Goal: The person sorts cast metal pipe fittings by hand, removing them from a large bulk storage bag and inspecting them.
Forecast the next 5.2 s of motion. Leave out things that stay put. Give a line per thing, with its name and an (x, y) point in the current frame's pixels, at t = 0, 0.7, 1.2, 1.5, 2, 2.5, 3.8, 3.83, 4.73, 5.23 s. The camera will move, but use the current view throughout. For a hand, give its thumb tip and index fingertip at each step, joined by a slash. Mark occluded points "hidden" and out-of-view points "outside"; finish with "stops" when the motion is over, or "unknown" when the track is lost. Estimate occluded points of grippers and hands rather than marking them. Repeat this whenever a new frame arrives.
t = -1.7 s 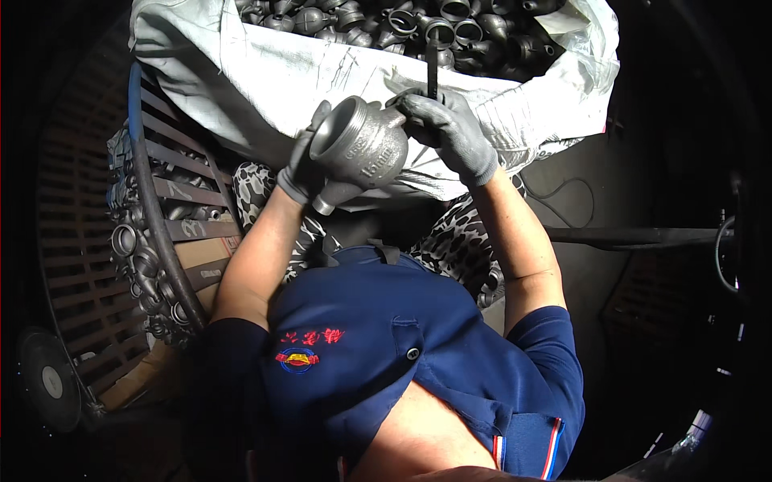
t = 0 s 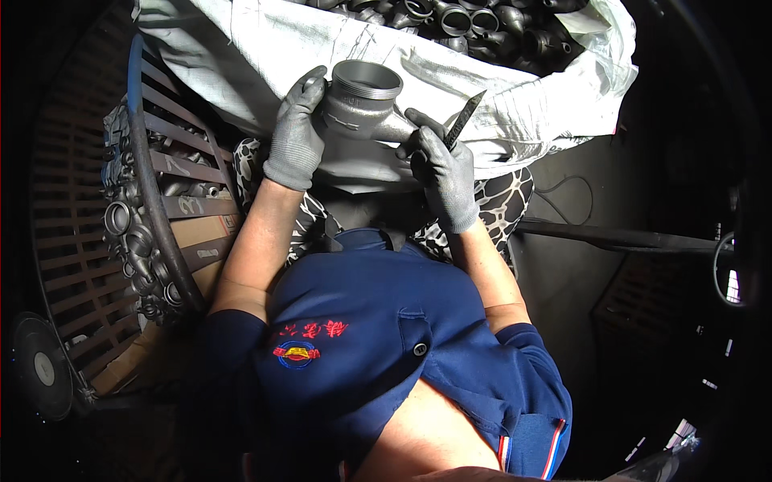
cast metal pipe fitting: (361, 104) (388, 102) (390, 112) (396, 116) (384, 119) (395, 96) hidden hidden hidden hidden
cast metal pipe fitting: hidden hidden hidden hidden hidden hidden hidden hidden outside (404, 66)
flat pointed metal file: (462, 122) (471, 123) (459, 130) (465, 131) (470, 129) hidden (397, 150) (398, 150) (438, 129) (411, 128)
left hand: (316, 82)/(324, 70) (329, 93)/(338, 67) (342, 107)/(351, 63) (356, 109)/(358, 68) (350, 82)/(354, 78) (372, 48)/(372, 42) (443, 2)/outside (456, 15)/(458, 1) outside (371, 68)/(385, 59)
right hand: (425, 128)/(409, 116) (451, 123)/(421, 118) (450, 128)/(416, 134) (458, 130)/(440, 156) (447, 134)/(427, 140) (447, 119)/(419, 148) (392, 161)/(385, 178) (392, 163)/(384, 180) (418, 143)/(406, 155) (409, 138)/(423, 81)

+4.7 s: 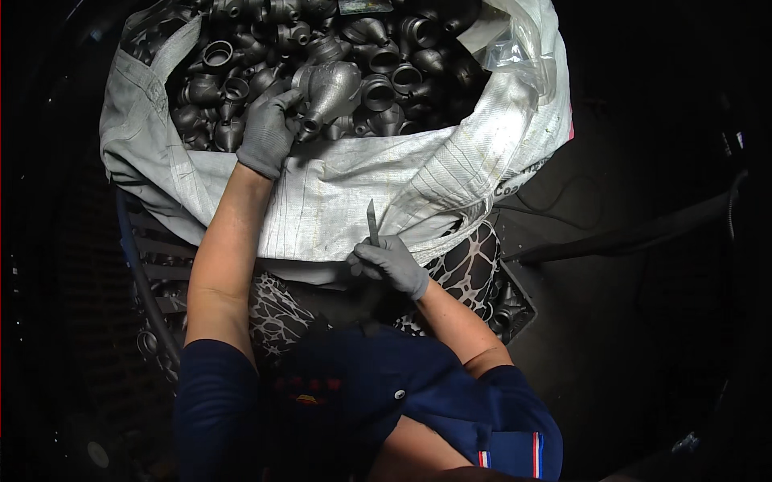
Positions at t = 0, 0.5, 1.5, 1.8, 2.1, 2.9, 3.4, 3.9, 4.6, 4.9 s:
cast metal pipe fitting: (327, 92) (303, 197) (320, 222) (316, 220) (312, 220) (318, 237) (312, 235) (330, 232) (329, 235) (337, 240)
flat pointed metal file: (373, 227) (328, 252) (405, 193) (406, 193) (404, 198) (402, 206) (402, 203) (430, 196) (400, 215) (469, 217)
left hand: (297, 95)/(305, 83) (278, 210)/(291, 192) (274, 239)/(272, 211) (270, 236)/(268, 211) (267, 239)/(266, 214) (264, 234)/(275, 222) (263, 234)/(272, 222) (292, 235)/(292, 228) unknown
right hand: (356, 248)/(351, 262) (333, 258)/(318, 209) (373, 208)/(364, 206) (373, 210)/(366, 196) (373, 216)/(360, 204) (371, 222)/(363, 219) (369, 222)/(360, 213) (405, 206)/(391, 215) (362, 215)/(354, 211) (439, 219)/(416, 209)

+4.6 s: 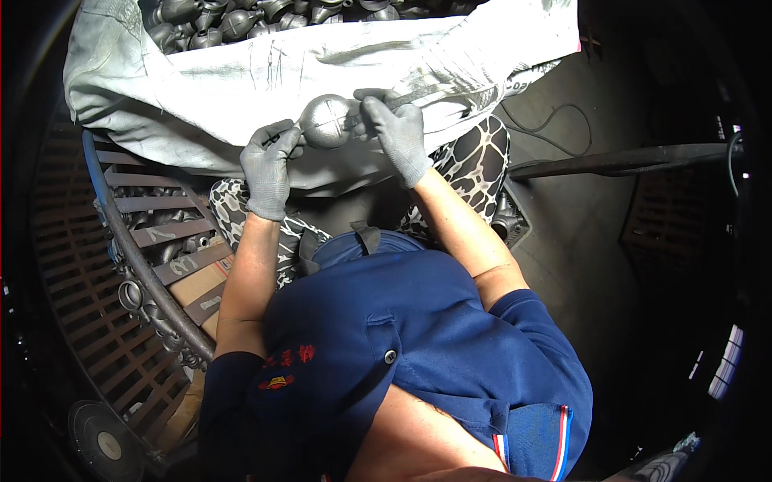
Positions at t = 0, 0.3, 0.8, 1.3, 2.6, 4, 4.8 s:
cast metal pipe fitting: (329, 122) (341, 124) (561, 162) (496, 199) hidden hidden hidden
flat pointed metal file: (410, 98) (492, 96) (629, 196) hidden (596, 170) (411, 52) (415, 44)
right hand: (367, 97)/(357, 95) (461, 94)/(431, 88) (609, 183)/(587, 176) (499, 214)/(501, 212) (582, 174)/(572, 161) (405, 65)/(390, 60) (407, 58)/(393, 52)

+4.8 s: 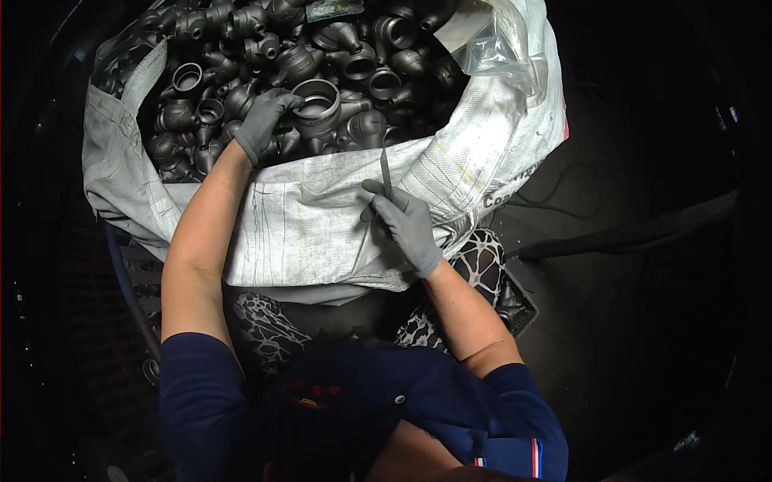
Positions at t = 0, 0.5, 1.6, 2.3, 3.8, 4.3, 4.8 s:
cast metal pipe fitting: (315, 108) (291, 225) (303, 274) (304, 272) (312, 270) (296, 253) (243, 248)
flat pointed metal file: (386, 177) (363, 185) (369, 270) (372, 274) (383, 263) (355, 272) (358, 255)
left hand: (297, 97)/(301, 96) (255, 209)/(273, 206) (258, 258)/(275, 251) (256, 262)/(271, 243) (274, 263)/(285, 258) (253, 251)/(297, 225) (209, 252)/(250, 225)
right hand: (377, 197)/(365, 188) (334, 219)/(337, 224) (349, 296)/(342, 285) (347, 299)/(338, 285) (353, 284)/(347, 272) (347, 278)/(325, 297) (349, 283)/(335, 268)

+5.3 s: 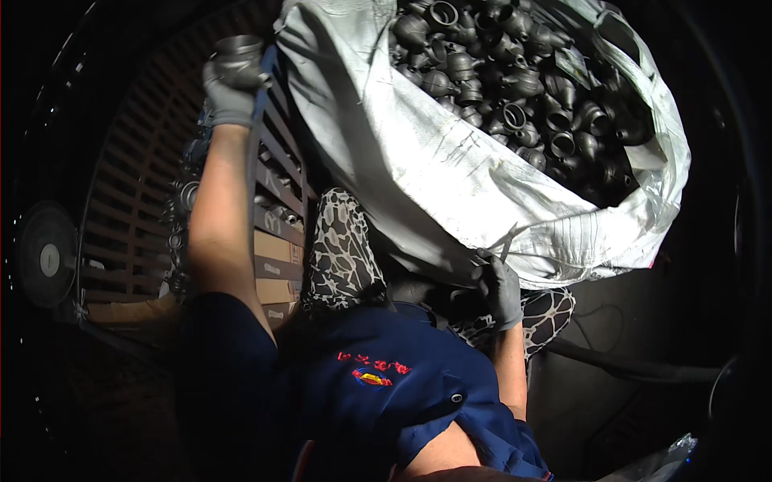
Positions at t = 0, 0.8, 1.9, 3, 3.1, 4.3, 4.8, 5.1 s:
cast metal pipe fitting: (513, 118) (513, 118) (513, 123) (461, 209) (462, 206) (462, 216) (454, 218) (456, 219)
flat pointed metal file: (505, 247) (514, 216) (520, 214) (509, 244) (510, 243) (516, 247) (526, 249) (527, 247)
left hand: (209, 64)/(235, 48) (514, 90)/(516, 87) (500, 107)/(504, 105) (444, 178)/(452, 161) (442, 176)/(453, 163) (447, 180)/(454, 168) (441, 175)/(445, 172) (445, 180)/(446, 179)
right hand: (495, 258)/(479, 254) (504, 225)/(488, 221) (506, 220)/(494, 215) (498, 255)/(479, 261) (498, 254)/(479, 260) (500, 256)/(480, 256) (496, 256)/(495, 240) (502, 251)/(492, 247)

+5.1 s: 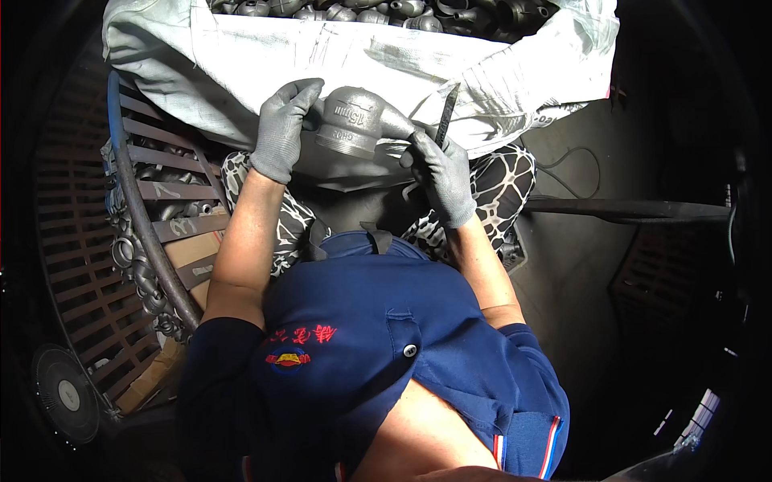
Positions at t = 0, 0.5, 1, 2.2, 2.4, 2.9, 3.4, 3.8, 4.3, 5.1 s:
cast metal pipe fitting: (353, 120) (369, 119) (245, 55) hidden hidden hidden hidden hidden hidden hidden
cast metal pipe fitting: hidden hidden hidden outside outside outside (385, 29) (392, 80) (383, 118) (397, 117)
flat pointed metal file: (446, 117) (443, 117) (424, 123) (419, 93) (413, 94) (417, 95) (474, 54) (484, 63) (465, 69) (477, 127)
left hand: (317, 86)/(321, 84) (323, 89)/(334, 86) (200, 35)/(205, 32) outside outside outside (359, 13)/(365, 14) (353, 54)/(357, 41) (373, 101)/(376, 111) (362, 86)/(377, 86)
right hand: (417, 132)/(406, 133) (435, 128)/(410, 164) (408, 132)/(386, 147) (404, 106)/(387, 112) (402, 106)/(386, 112) (402, 106)/(386, 112) (444, 65)/(429, 57) (450, 73)/(441, 89) (455, 88)/(431, 99) (438, 120)/(423, 120)

